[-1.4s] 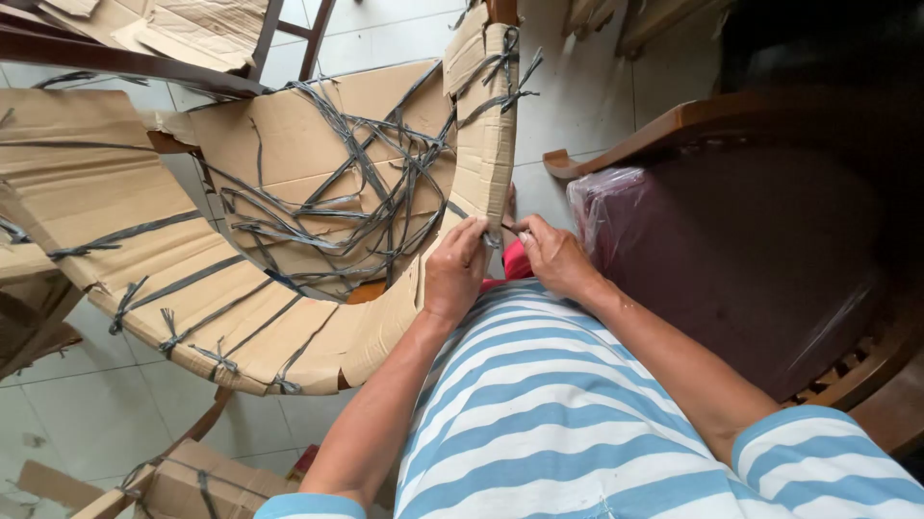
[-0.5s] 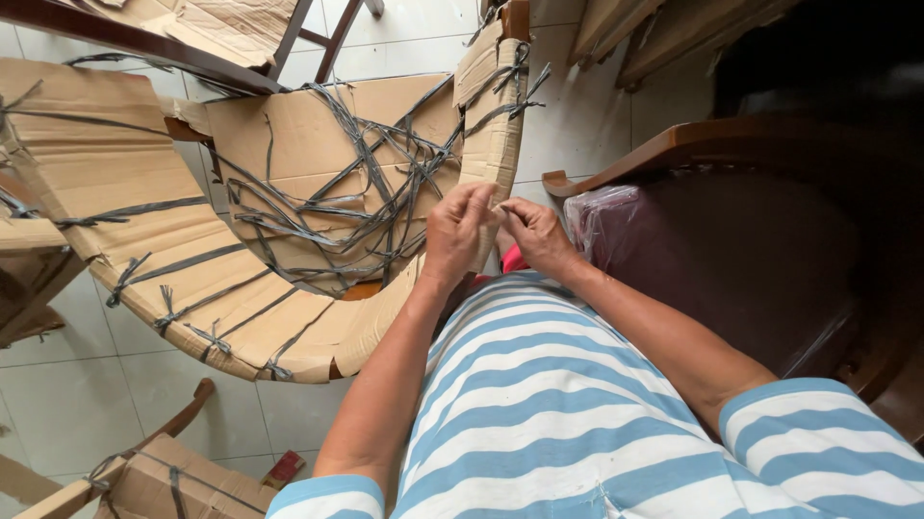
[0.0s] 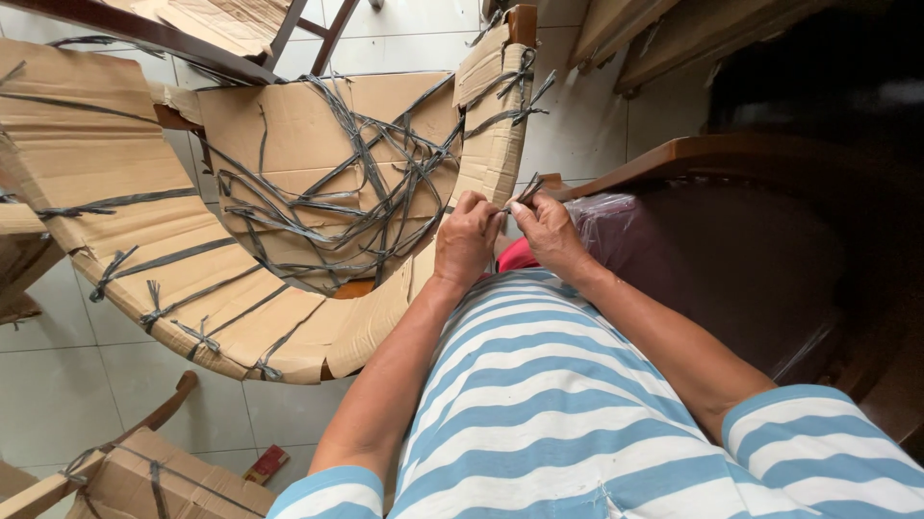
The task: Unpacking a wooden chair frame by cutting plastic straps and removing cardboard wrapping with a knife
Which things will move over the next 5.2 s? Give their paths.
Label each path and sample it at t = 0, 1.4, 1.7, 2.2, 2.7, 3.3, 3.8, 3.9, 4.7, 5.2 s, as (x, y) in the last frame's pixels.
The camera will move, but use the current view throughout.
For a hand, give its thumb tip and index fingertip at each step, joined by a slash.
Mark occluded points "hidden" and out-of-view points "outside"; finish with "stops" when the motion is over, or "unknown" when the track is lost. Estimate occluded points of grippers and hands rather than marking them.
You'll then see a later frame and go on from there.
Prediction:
dark gray plastic strap: (501, 212) (500, 208) (494, 209) (493, 213) (493, 212) (485, 207) (489, 219) (485, 224) (491, 218) (491, 219)
left hand: (503, 216)/(498, 215) (500, 204)/(494, 221) (497, 197)/(500, 215) (491, 196)/(495, 217) (491, 192)/(494, 210) (481, 188)/(481, 205) (481, 193)/(471, 183) (469, 193)/(462, 175) (485, 223)/(480, 234) (474, 217)/(476, 234)
right hand: (511, 202)/(507, 208) (512, 208)/(499, 204) (499, 216)/(494, 204) (502, 217)/(504, 221) (498, 222)/(500, 203) (498, 224)/(486, 207) (493, 228)/(499, 235) (486, 230)/(485, 233) (512, 212)/(516, 219) (523, 214)/(524, 220)

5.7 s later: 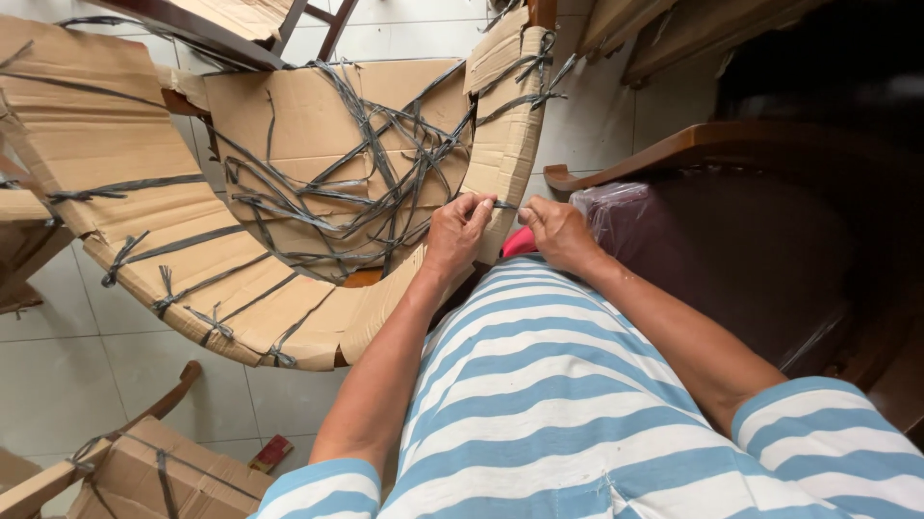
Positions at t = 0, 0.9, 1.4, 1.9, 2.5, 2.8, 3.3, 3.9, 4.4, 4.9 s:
dark gray plastic strap: (502, 205) (497, 215) (504, 218) (514, 211) (516, 213) (522, 212) (518, 208) (509, 217) stops
left hand: (493, 201)/(495, 215) (488, 219)/(481, 205) (502, 210)/(504, 214) (519, 206)/(504, 217) (515, 221)/(520, 217) (518, 220)/(522, 215) (523, 214)/(521, 205) (516, 216)/(514, 210) (520, 223)/(512, 216) (506, 206)/(504, 209)
right hand: (520, 212)/(522, 220) (516, 217)/(519, 236) (518, 218)/(522, 237) (521, 221)/(521, 236) (522, 219)/(529, 229) (539, 192)/(522, 181) (525, 204)/(520, 211) (520, 232)/(517, 243) (514, 230)/(518, 244) (526, 215)/(524, 223)

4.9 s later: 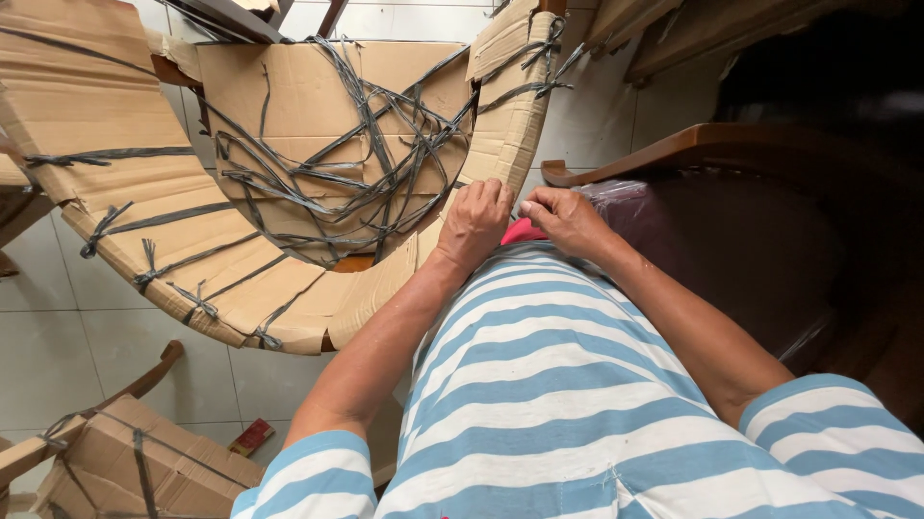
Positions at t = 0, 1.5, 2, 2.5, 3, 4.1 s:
dark gray plastic strap: (514, 208) (498, 200) (498, 201) (496, 201) (498, 198) (477, 192)
left hand: (505, 196)/(503, 198) (487, 201)/(485, 207) (489, 209)/(479, 210) (484, 211)/(479, 209) (498, 216)/(486, 201) (430, 319)/(397, 299)
right hand: (525, 205)/(523, 214) (515, 202)/(508, 192) (516, 203)/(514, 196) (510, 207)/(510, 201) (516, 195)/(513, 203) (462, 200)/(458, 198)

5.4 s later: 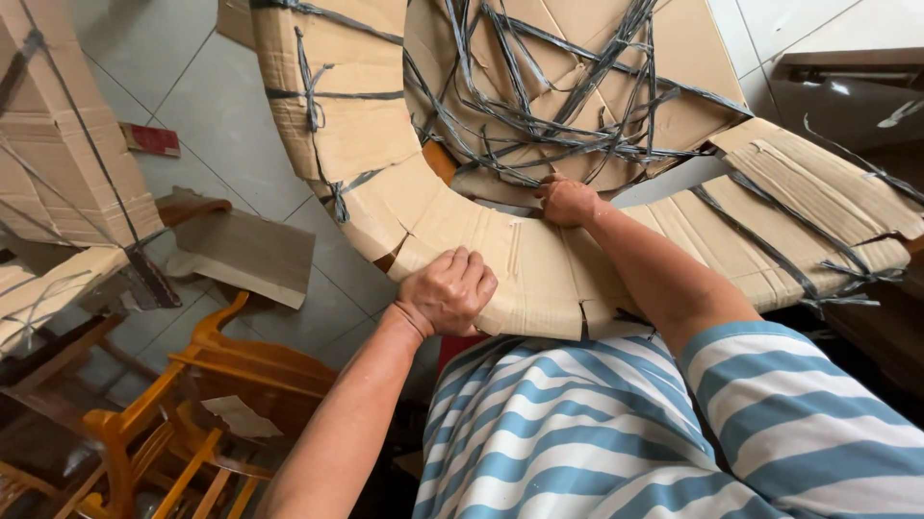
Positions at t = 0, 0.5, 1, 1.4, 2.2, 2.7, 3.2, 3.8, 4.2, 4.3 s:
cardboard-wrapped wooden chair with curved back: (498, 130) (502, 112) (492, 107) stops
dark gray plastic strap: (549, 179) (548, 176) (553, 239) (502, 269) (611, 271) (602, 272) (612, 280) (548, 323) (459, 306) (438, 296)
left hand: (492, 304)/(483, 269) (508, 330)/(483, 282) (532, 326)/(503, 227) (471, 236)/(493, 254) (440, 213)/(459, 235) (423, 218)/(444, 240) (393, 218)/(420, 240) (399, 259)/(418, 259) (440, 269)/(446, 267) (388, 249)/(384, 261)
right hand: (532, 203)/(533, 199) (563, 173)/(546, 160) (611, 259)/(568, 211) (527, 271)/(539, 202) (772, 284)/(743, 292) (789, 285)/(759, 294) (879, 319)/(840, 317) (818, 335)/(874, 322) (461, 331)/(456, 288) (474, 324)/(460, 319)

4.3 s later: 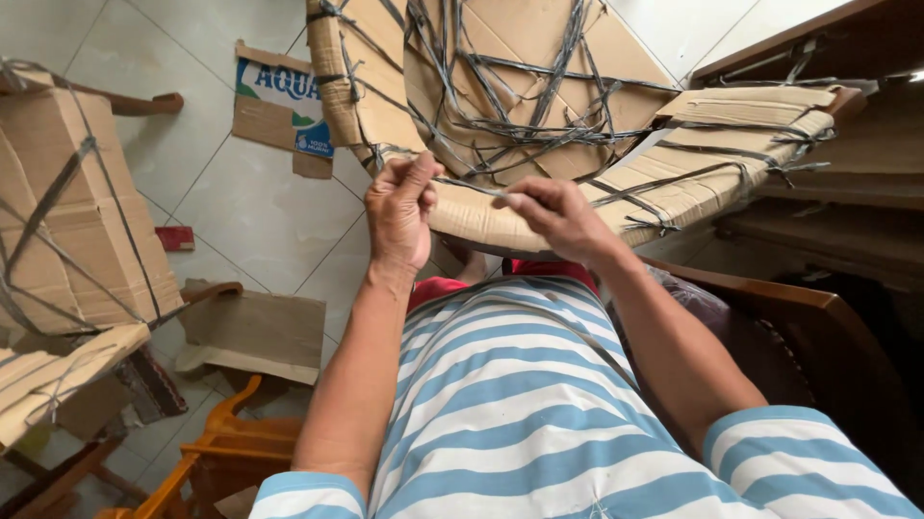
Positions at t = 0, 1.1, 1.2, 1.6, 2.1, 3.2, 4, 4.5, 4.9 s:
dark gray plastic strap: (474, 187) (485, 166) (484, 177) (488, 178) (480, 182) (463, 215) stops
left hand: (427, 155)/(425, 168) (456, 241)/(449, 240) (465, 240)/(455, 238) (503, 235)/(482, 230) (456, 252)/(462, 255) (457, 224)/(457, 245) (467, 230)/(474, 230) (465, 230)/(469, 239) (473, 237)/(475, 243)
right hand: (508, 200)/(495, 205) (491, 183)/(495, 188) (489, 191)/(488, 196) (490, 198)/(487, 203) (498, 203)/(503, 201) (479, 234)/(493, 230) (473, 213)/(450, 195) (477, 224)/(472, 218) (473, 200)/(483, 203)

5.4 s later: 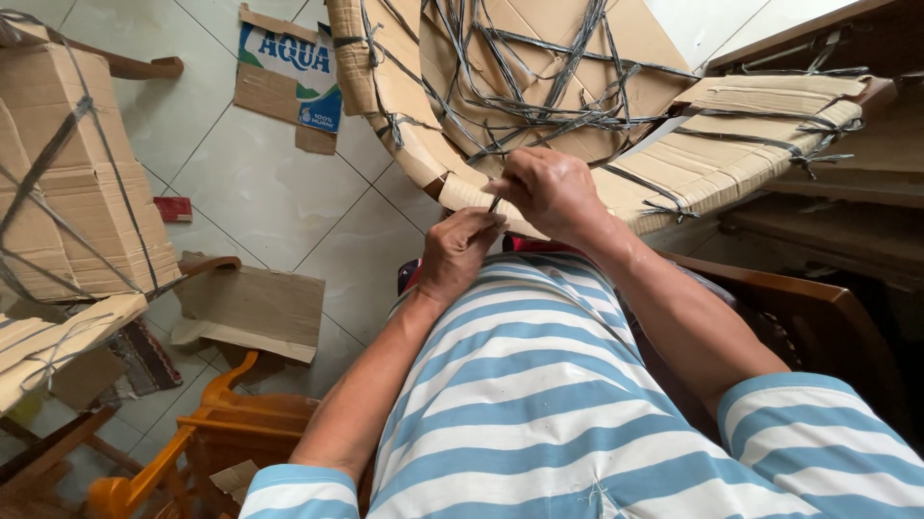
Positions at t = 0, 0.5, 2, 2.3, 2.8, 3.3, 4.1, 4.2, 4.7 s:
dark gray plastic strap: (494, 203) (493, 195) (481, 228) (482, 229) (497, 201) (496, 197) (497, 196) (495, 194) (489, 202)
left hand: (503, 222)/(510, 218) (483, 194)/(484, 214) (465, 210)/(464, 195) (505, 238)/(478, 241) (484, 248)/(466, 260) (492, 238)/(478, 250) (503, 215)/(501, 212) (499, 214)/(497, 215) (492, 201)/(488, 206)
right hand: (488, 186)/(517, 185) (507, 173)/(532, 203) (485, 219)/(488, 217) (482, 221)/(488, 217) (510, 181)/(524, 178) (507, 180)/(521, 187) (509, 168)/(505, 180) (507, 175)/(495, 172) (500, 211)/(500, 208)

